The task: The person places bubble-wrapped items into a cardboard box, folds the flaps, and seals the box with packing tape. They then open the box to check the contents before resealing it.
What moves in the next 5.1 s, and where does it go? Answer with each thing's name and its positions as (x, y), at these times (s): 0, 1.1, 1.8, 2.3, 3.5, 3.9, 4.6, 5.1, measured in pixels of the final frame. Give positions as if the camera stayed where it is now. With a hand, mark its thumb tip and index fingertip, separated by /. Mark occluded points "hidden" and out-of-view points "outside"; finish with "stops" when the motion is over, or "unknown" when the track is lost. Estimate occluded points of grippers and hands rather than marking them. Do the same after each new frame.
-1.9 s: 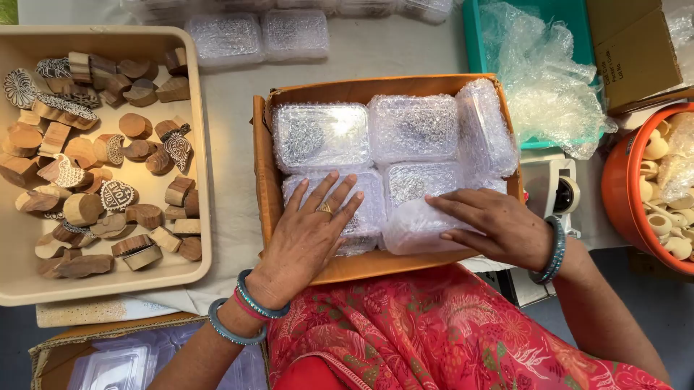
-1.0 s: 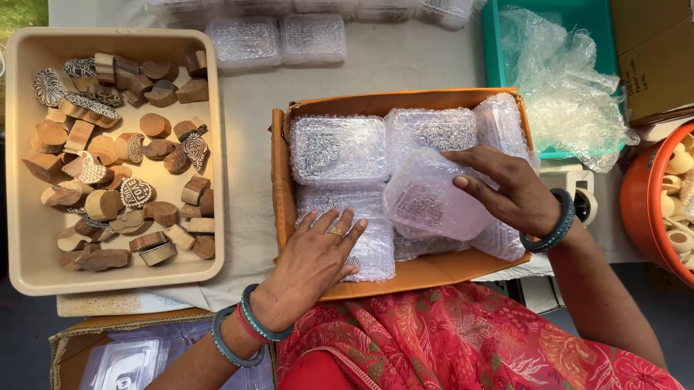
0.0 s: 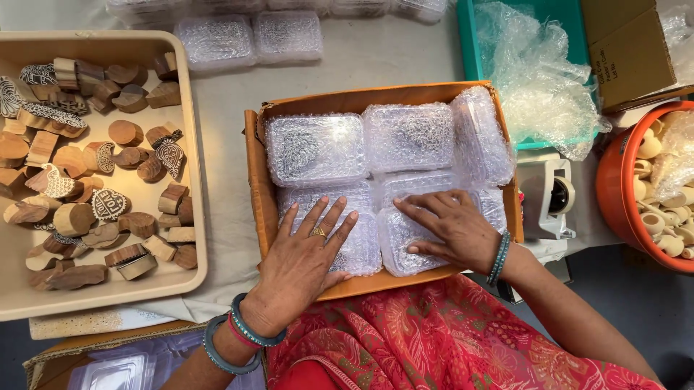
bubble-wrapped plastic container: (419, 9) (419, 9) (456, 64) (503, 91) (319, 161) (324, 164) (339, 196) (400, 171)
left hand: (347, 279)/(356, 212) (299, 216)/(277, 172) (307, 177)/(290, 139) (289, 185)/(290, 159) (271, 173)/(258, 129) (295, 179)/(275, 138) (310, 209)/(291, 162) (389, 203)/(380, 140)
right hand: (410, 251)/(396, 203) (408, 50)/outside (454, 69)/(473, 43) (543, 97)/(514, 80) (348, 194)/(330, 135) (350, 199)/(328, 140) (356, 232)/(347, 155) (436, 196)/(420, 134)

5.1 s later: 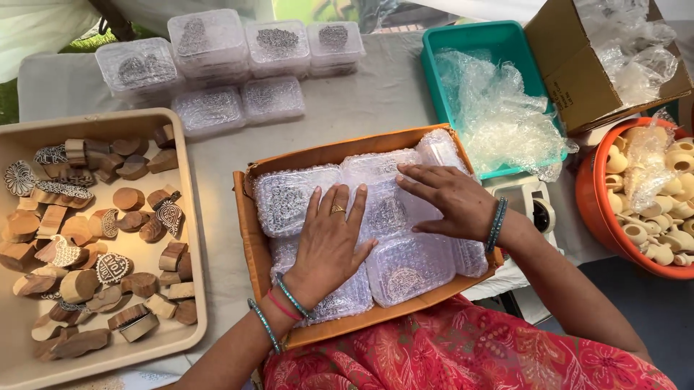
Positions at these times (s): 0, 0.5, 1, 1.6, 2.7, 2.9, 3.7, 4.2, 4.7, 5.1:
orange-brown cardboard box: (367, 233) (367, 233) (367, 233) (367, 233) (367, 233) (367, 233) (367, 233) (376, 233) (362, 237) (401, 248)
left hand: (375, 241)/(361, 185) (372, 243)/(364, 193) (346, 235)/(336, 195) (196, 223)/(208, 205) (231, 252)/(245, 251) (243, 262)/(260, 264) (260, 265)/(273, 267) (276, 269)/(287, 270) (254, 287)/(261, 269) (111, 324)/(148, 273)
right hand: (418, 230)/(398, 177) (412, 218)/(401, 184) (369, 224)/(361, 177) (398, 190)/(389, 158) (481, 208)/(464, 213) (495, 182)/(478, 179) (429, 185)/(438, 136) (519, 175)/(514, 161) (458, 247)/(446, 237) (515, 228)/(490, 222)

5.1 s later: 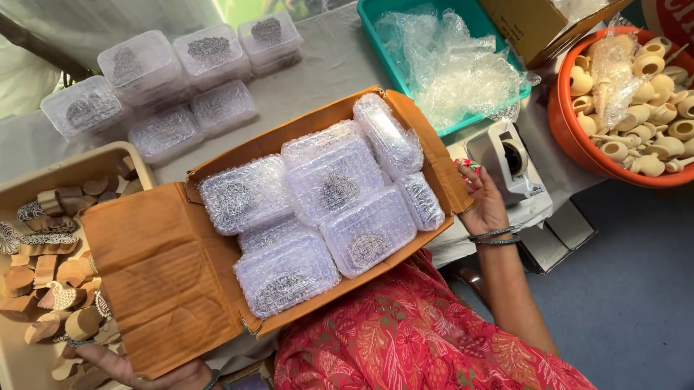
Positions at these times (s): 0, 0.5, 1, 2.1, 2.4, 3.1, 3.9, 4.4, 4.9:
orange-brown cardboard box: (320, 209) (327, 227) (306, 244) (325, 213) (314, 221) (322, 216) (327, 197) (326, 208) (319, 221)
left hand: (90, 351)/(123, 298) (76, 340)/(106, 268) (80, 355)/(93, 291) (315, 258)/(286, 216) (330, 251)/(313, 206) (334, 260)/(337, 215) (389, 226)/(401, 184) (384, 217)/(400, 185) (288, 172)/(294, 139)
right hand: (481, 171)/(458, 171) (475, 230)/(453, 233) (477, 248)/(457, 250) (496, 162)/(457, 160) (387, 218)/(373, 198) (387, 213)/(384, 184) (455, 233)/(441, 211) (483, 276)/(475, 224) (398, 199)/(412, 161)

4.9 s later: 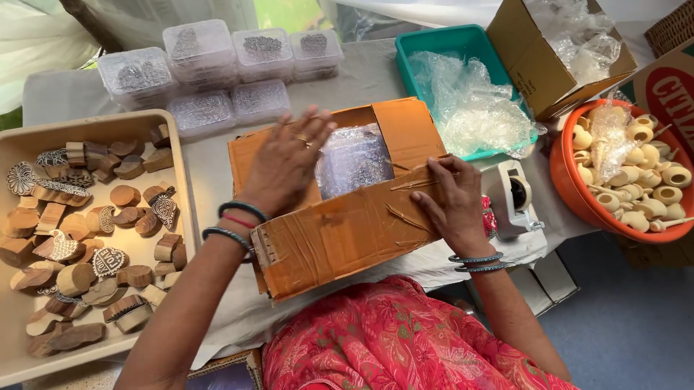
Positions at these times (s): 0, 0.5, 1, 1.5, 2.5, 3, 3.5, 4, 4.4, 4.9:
orange-brown cardboard box: (347, 195) (351, 193) (362, 199) (362, 202) (362, 195) (356, 189) (345, 195) (345, 191) (341, 190) (354, 192)
left hand: (320, 152)/(331, 124) (405, 227)/(416, 182) (405, 233)/(412, 193) (404, 234)/(412, 197) (396, 207)/(365, 150) (387, 204)/(361, 156) (377, 208)/(354, 164) (376, 206)/(352, 165) (377, 205)/(348, 175) (366, 198)/(350, 181)
right hand: (416, 194)/(434, 159) (422, 187)/(425, 157) (385, 88)/(382, 114) (335, 124)/(352, 121) (392, 197)/(384, 165) (385, 184)/(386, 137) (375, 190)/(376, 146) (318, 128)/(325, 92) (282, 126)/(298, 128) (294, 124)/(316, 134)

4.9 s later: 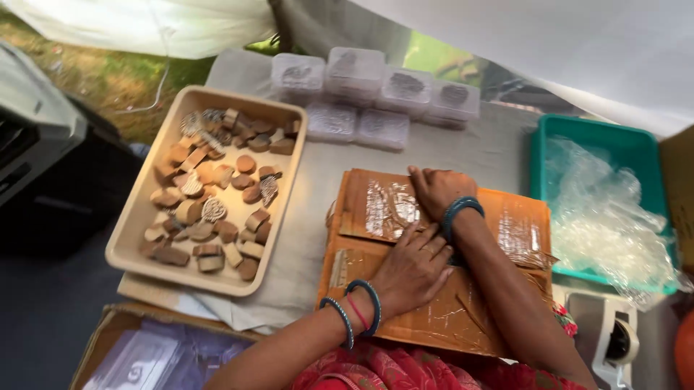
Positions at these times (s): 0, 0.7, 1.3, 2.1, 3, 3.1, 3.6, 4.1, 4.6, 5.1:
orange-brown cardboard box: (436, 258) (440, 253) (438, 259) (444, 246) (446, 260) (445, 255) (449, 267) (448, 272) (448, 269) (443, 269)
left hand: (446, 272)/(438, 248) (373, 245)/(352, 207) (358, 248)/(344, 215) (203, 297)/(193, 291) (154, 300)/(133, 292) (240, 262)/(216, 236) (409, 259)/(409, 215) (411, 260)/(409, 217) (389, 249)/(388, 208) (391, 250)/(388, 221)
right hand: (411, 172)/(425, 186) (410, 172)/(433, 178) (397, 194)/(426, 178) (414, 180)/(434, 170) (412, 187)/(425, 182) (411, 186)/(426, 180) (413, 189)/(426, 181) (464, 251)/(462, 227) (437, 244)/(442, 243) (462, 251)/(459, 239)

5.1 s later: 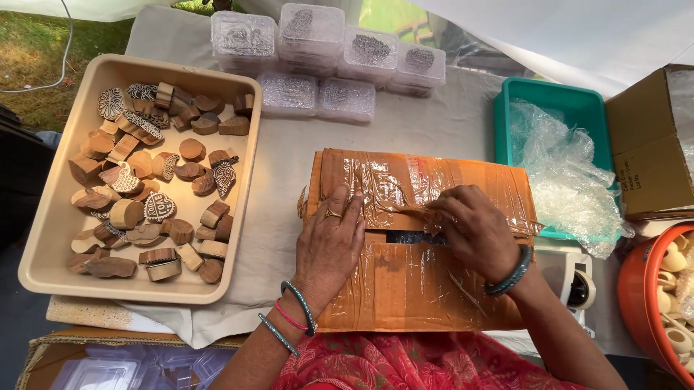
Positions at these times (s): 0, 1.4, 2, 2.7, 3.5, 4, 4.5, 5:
orange-brown cardboard box: (418, 238) (421, 237) (421, 234) (404, 222) (401, 226) (414, 235) (419, 233) (410, 232)
left hand: (362, 225)/(356, 194) (357, 224)/(380, 187) (355, 220)/(382, 187) (395, 221)/(376, 181) (391, 224)/(394, 183) (400, 227)/(402, 190) (353, 229)/(298, 169) (346, 237)/(325, 183)
right hand: (436, 217)/(432, 206) (422, 233)/(422, 230) (448, 298)/(451, 259) (458, 253)/(479, 214) (441, 233)/(458, 188) (431, 192)/(443, 155) (433, 195)/(446, 156) (476, 207)/(519, 158)

